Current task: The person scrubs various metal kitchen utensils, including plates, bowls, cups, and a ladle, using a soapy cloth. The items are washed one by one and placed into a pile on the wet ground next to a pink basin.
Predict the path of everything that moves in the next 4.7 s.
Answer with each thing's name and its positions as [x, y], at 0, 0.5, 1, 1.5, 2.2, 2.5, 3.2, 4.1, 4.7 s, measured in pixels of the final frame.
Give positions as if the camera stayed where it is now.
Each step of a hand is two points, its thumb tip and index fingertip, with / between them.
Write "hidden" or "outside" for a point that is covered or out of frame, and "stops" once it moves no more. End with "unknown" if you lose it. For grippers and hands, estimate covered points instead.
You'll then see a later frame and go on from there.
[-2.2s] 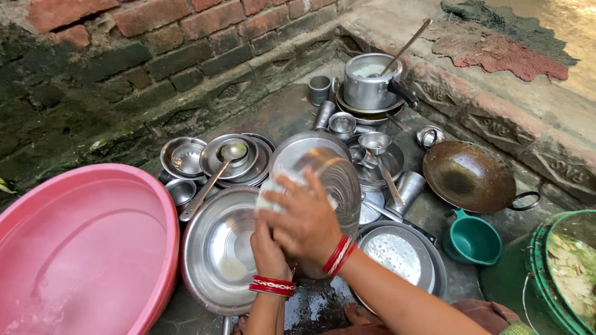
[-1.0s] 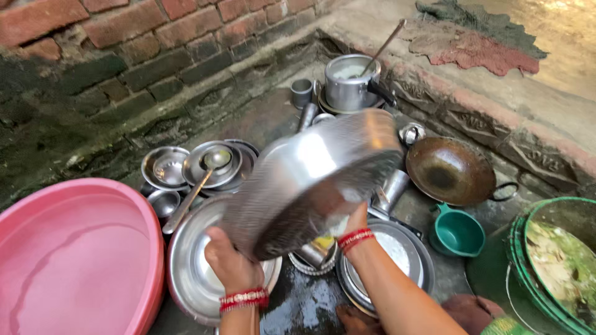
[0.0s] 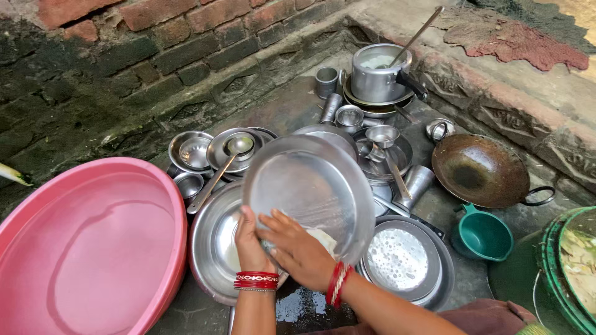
steel plate with raised rim: [308, 198] [301, 197] [322, 202] [300, 188] [296, 198] [302, 215] [306, 220] [347, 247] hidden
soapy white cloth: [319, 244] [307, 235] [372, 191] [331, 175] [401, 217] [455, 266] [448, 319] [467, 315] [453, 319]
stack of soaped steel plates: [402, 261] [402, 261] [402, 261] [402, 261] [402, 261] [402, 261] [395, 261] [412, 238] [400, 231]
left hand: [250, 210]/[260, 199] [242, 203]/[260, 195] [262, 210]/[273, 204] [248, 208]/[252, 189] [249, 205]/[252, 198] [257, 214]/[258, 208] [263, 215]/[264, 207] [346, 246]/[341, 245] [373, 253]/[357, 234]
right hand: [282, 251]/[273, 221] [301, 216]/[305, 184] [343, 146]/[377, 128] [321, 177]/[328, 147] [404, 226]/[395, 212] [447, 261]/[458, 257] [436, 288]/[442, 273] [457, 290]/[450, 278] [448, 293]/[454, 290]

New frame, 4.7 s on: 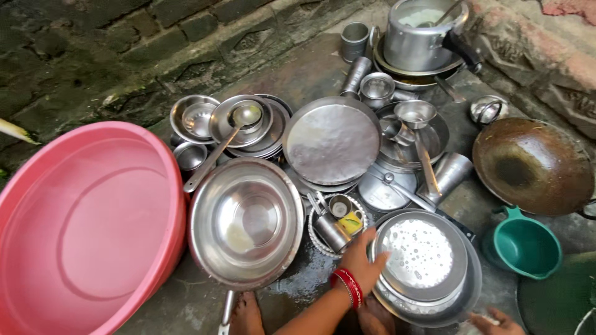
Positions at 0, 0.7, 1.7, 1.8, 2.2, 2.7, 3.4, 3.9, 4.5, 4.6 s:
soapy white cloth: [470, 329] [475, 230] [323, 194] [377, 159] [320, 244] [390, 183] [398, 187] [402, 189] [390, 175] [385, 183]
large steel bowl: [246, 223] [217, 228] [285, 253] [308, 233] [325, 229] [308, 243] [299, 262] [318, 252] [308, 243] [289, 217]
stack of soaped steel plates: [422, 262] [425, 293] stops
left hand: [387, 256]/[372, 230] [198, 196]/[200, 199] [215, 247]/[248, 242] [216, 243]/[244, 253] [228, 245]/[270, 242] [204, 241]/[239, 233] [224, 231]/[254, 234] [210, 235]/[255, 245] [217, 229]/[235, 226] [191, 221]/[219, 221]
right hand: [471, 301]/[478, 297] [475, 193]/[463, 176] [313, 194]/[305, 154] [371, 148]/[377, 101] [233, 267]/[213, 238] [395, 173]/[380, 144] [341, 190]/[324, 156] [414, 168]/[398, 142] [397, 153]/[388, 132] [399, 158]/[385, 154]

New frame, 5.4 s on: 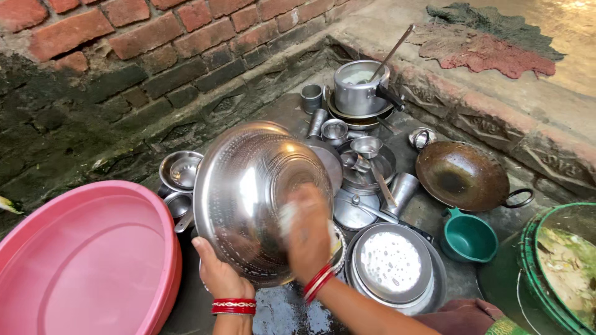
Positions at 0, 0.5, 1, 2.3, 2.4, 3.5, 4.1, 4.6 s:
soapy white cloth: [292, 220] [375, 196] [370, 197] [268, 234] [315, 206] [295, 208] [288, 238] [314, 211]
large steel bowl: [263, 203] [308, 228] [295, 198] [283, 178] [276, 181] [261, 151] [275, 181] [278, 180]
left hand: [197, 241]/[223, 230] [228, 245]/[253, 255] [269, 248]/[272, 240] [239, 233]/[243, 229] [233, 232]/[236, 232] [239, 229]/[234, 227] [252, 237]/[246, 241] [248, 237]/[245, 238]
right hand: [301, 217]/[306, 193] [374, 168]/[359, 167] [391, 166]/[386, 184] [269, 253]/[255, 235] [299, 233]/[284, 219] [292, 241]/[268, 228] [300, 261]/[270, 241] [318, 251]/[289, 232]

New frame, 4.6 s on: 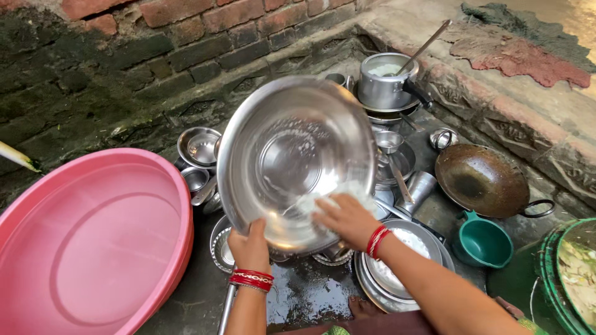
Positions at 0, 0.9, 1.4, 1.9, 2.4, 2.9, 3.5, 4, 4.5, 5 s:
soapy white cloth: [331, 200] [298, 181] [317, 173] [351, 154] [346, 219] [454, 292] [433, 323] outside [469, 316] [474, 331]
large steel bowl: [296, 166] [352, 187] [340, 178] [343, 176] [309, 180] [312, 182] [291, 183] [296, 185] [331, 183] [371, 248]
stack of soaped steel plates: [402, 262] [402, 262] [402, 262] [402, 262] [402, 262] [402, 262] [401, 266] [402, 268] [437, 223] [429, 259]
left hand: [262, 219]/[258, 220] [301, 247]/[295, 228] [298, 240]/[292, 217] [296, 237]/[285, 213] [285, 238]/[269, 224] [274, 249]/[256, 228] [247, 260]/[227, 242] [250, 260]/[230, 239] [279, 248]/[268, 235] [369, 286]/[366, 263]
right hand: [330, 240]/[304, 218] [309, 194]/[294, 170] [314, 202]/[314, 172] [339, 179]/[339, 146] [359, 231]/[348, 222] [467, 278]/[470, 280] [434, 293]/[441, 292] [438, 310]/[434, 309] [474, 282]/[469, 275] [473, 296]/[470, 291]

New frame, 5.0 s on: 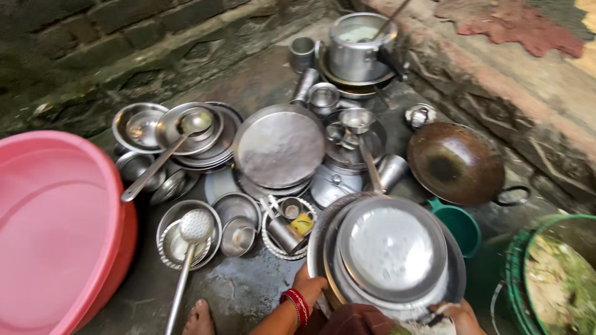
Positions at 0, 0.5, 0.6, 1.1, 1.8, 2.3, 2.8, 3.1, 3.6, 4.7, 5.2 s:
soapy white cloth: [430, 326] [409, 319] [411, 318] [403, 290] [270, 164] [278, 169] [237, 176] [272, 145] [183, 224] [303, 206] [320, 209]
large steel bowl: [321, 251] [364, 253] [370, 253] stops
stack of soaped steel plates: [391, 253] [368, 263] [372, 261] [375, 253] stops
flat round steel plate: [279, 146] [279, 146] [279, 146] [279, 146] [281, 149] [283, 155] [251, 200] [258, 198] [247, 198] [254, 227] [258, 232]
left hand: [326, 282]/[326, 257] [322, 300]/[295, 268] [328, 299]/[303, 266] [300, 265]/[299, 253] [260, 240]/[263, 231] [250, 230]/[251, 218] [224, 225]/[213, 185] [231, 238]/[221, 220] [219, 254]/[213, 252] [221, 274]/[201, 264] [222, 281]/[209, 278]
right hand: [434, 291]/[432, 284] [404, 290]/[405, 286] [407, 288]/[408, 283] [423, 250]/[427, 246] [278, 194]/[256, 175] [271, 191]/[244, 172] [266, 229]/[223, 195] [268, 130]/[265, 110] [198, 258]/[177, 244] [297, 173]/[283, 167] [314, 171]/[299, 165]

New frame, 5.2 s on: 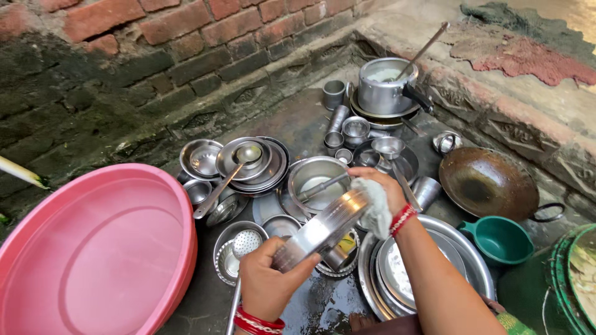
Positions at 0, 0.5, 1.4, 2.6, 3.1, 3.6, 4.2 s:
soapy white cloth: [374, 207] [333, 222] [324, 203] [307, 240] [316, 215] [321, 208] [339, 237]
flat round steel plate: [322, 229] [313, 255] [301, 225] [288, 226] [286, 222] [287, 215] [331, 204]
left hand: [311, 256]/[297, 257] [284, 234]/[296, 255] [241, 236]/[261, 228] [235, 232]/[228, 220] [239, 231]/[242, 217] [252, 232]/[251, 222] [286, 225]/[300, 226]
right hand: [367, 175]/[353, 171] [322, 197]/[306, 193] [324, 190]/[324, 174] [296, 237]/[305, 214] [311, 204]/[317, 181] [311, 207]/[321, 181] [364, 253]/[332, 242]

